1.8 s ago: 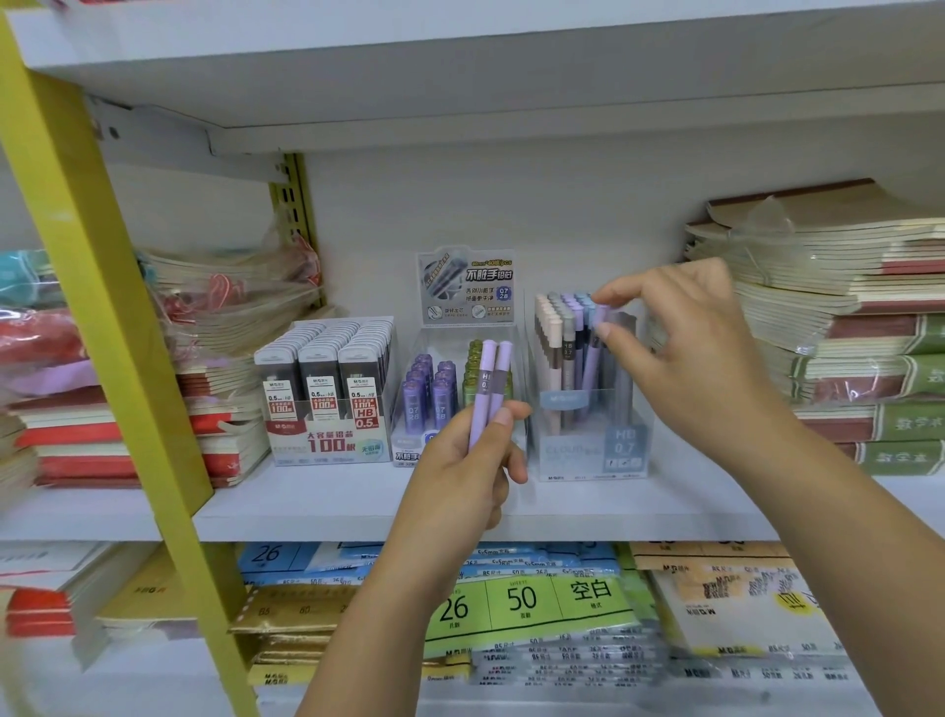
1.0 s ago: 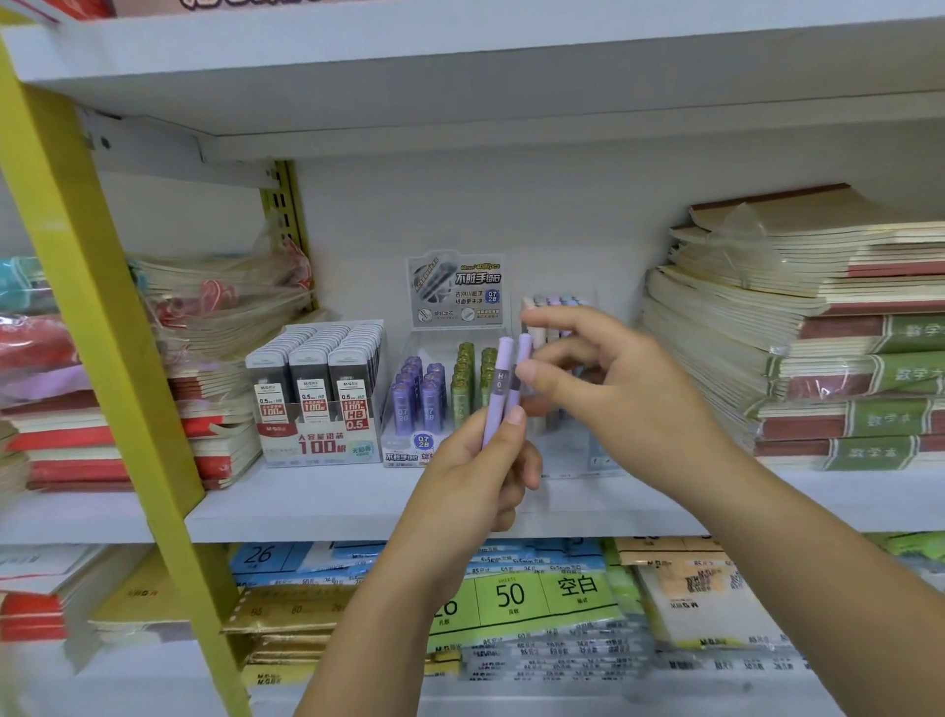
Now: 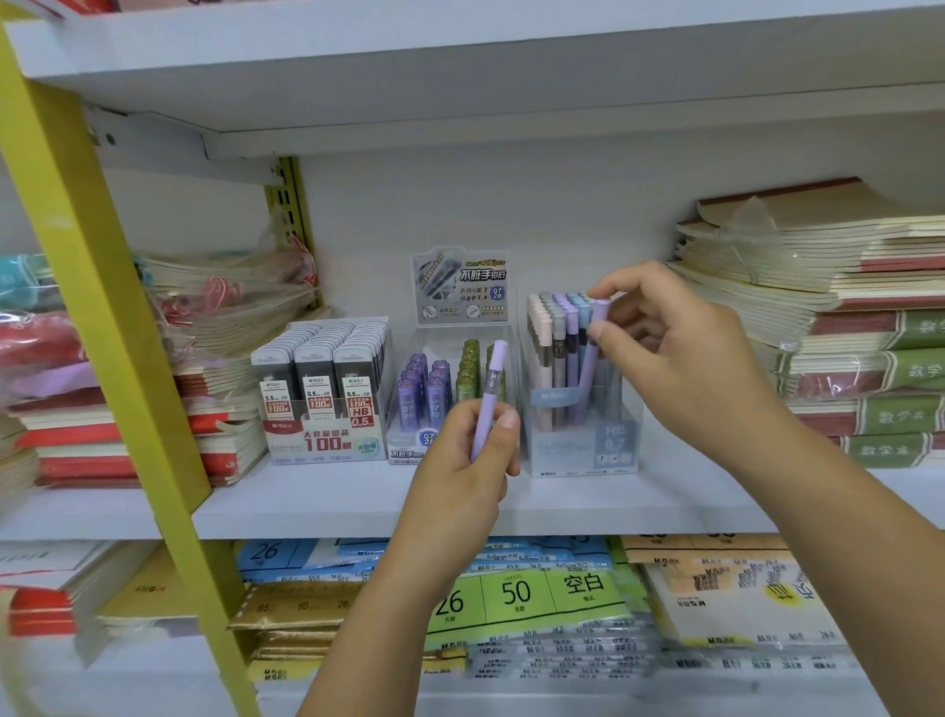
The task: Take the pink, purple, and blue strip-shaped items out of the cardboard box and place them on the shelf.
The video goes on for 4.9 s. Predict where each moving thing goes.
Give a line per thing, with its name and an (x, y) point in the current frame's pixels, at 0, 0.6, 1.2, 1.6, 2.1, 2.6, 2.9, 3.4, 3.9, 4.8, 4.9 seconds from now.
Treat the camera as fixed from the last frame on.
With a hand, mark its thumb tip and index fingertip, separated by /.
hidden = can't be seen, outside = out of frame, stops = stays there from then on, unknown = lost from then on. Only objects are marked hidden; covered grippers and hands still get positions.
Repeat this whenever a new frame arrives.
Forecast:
purple pencil lead tube: (487, 405) (509, 393) (550, 374) (620, 318) (600, 358) (582, 375) stops
left hand: (510, 409)/(522, 430) (507, 406)/(536, 396) (539, 403)/(567, 396) (554, 431)/(540, 359) (554, 444)/(545, 369) (554, 448)/(549, 374) (510, 517)/(506, 457) outside outside outside outside
right hand: (593, 322)/(589, 300) (589, 339)/(579, 309) (553, 335)/(543, 305) (635, 278)/(654, 239) (601, 318)/(614, 286) (584, 350)/(580, 314) (614, 385)/(608, 340) outside outside outside outside

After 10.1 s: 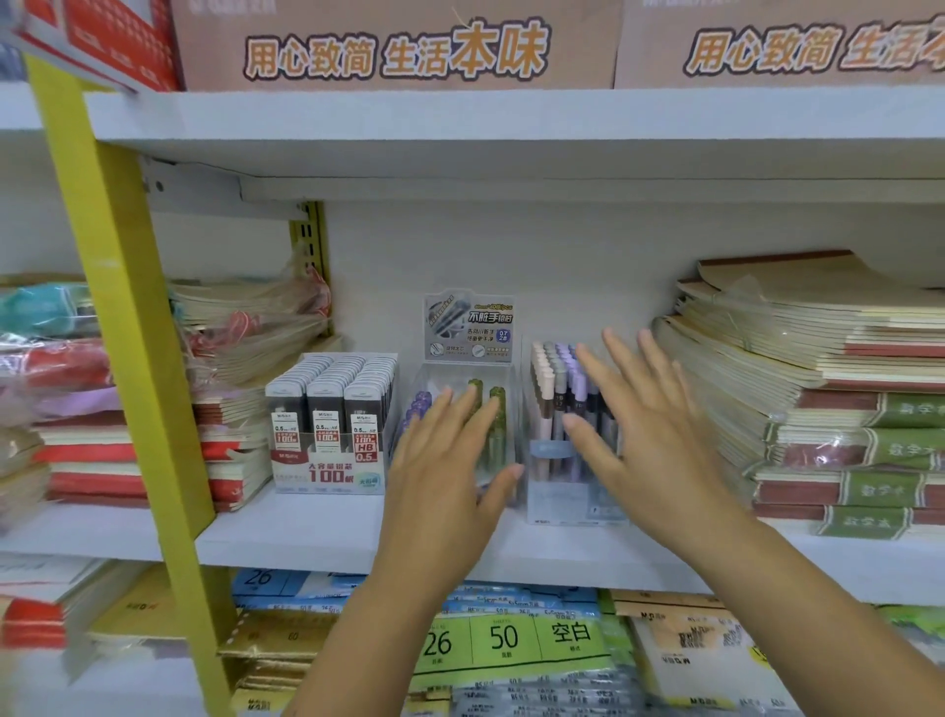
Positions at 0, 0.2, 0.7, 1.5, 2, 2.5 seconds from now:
left hand: (519, 458)/(494, 385) (508, 442)/(487, 379) (477, 453)/(471, 396) (350, 414)/(338, 359) (325, 411)/(321, 356) (365, 421)/(368, 365)
right hand: (569, 412)/(576, 339) (534, 405)/(537, 343) (556, 478)/(568, 424) (410, 424)/(420, 372) (341, 407)/(348, 353) (424, 431)/(439, 388)

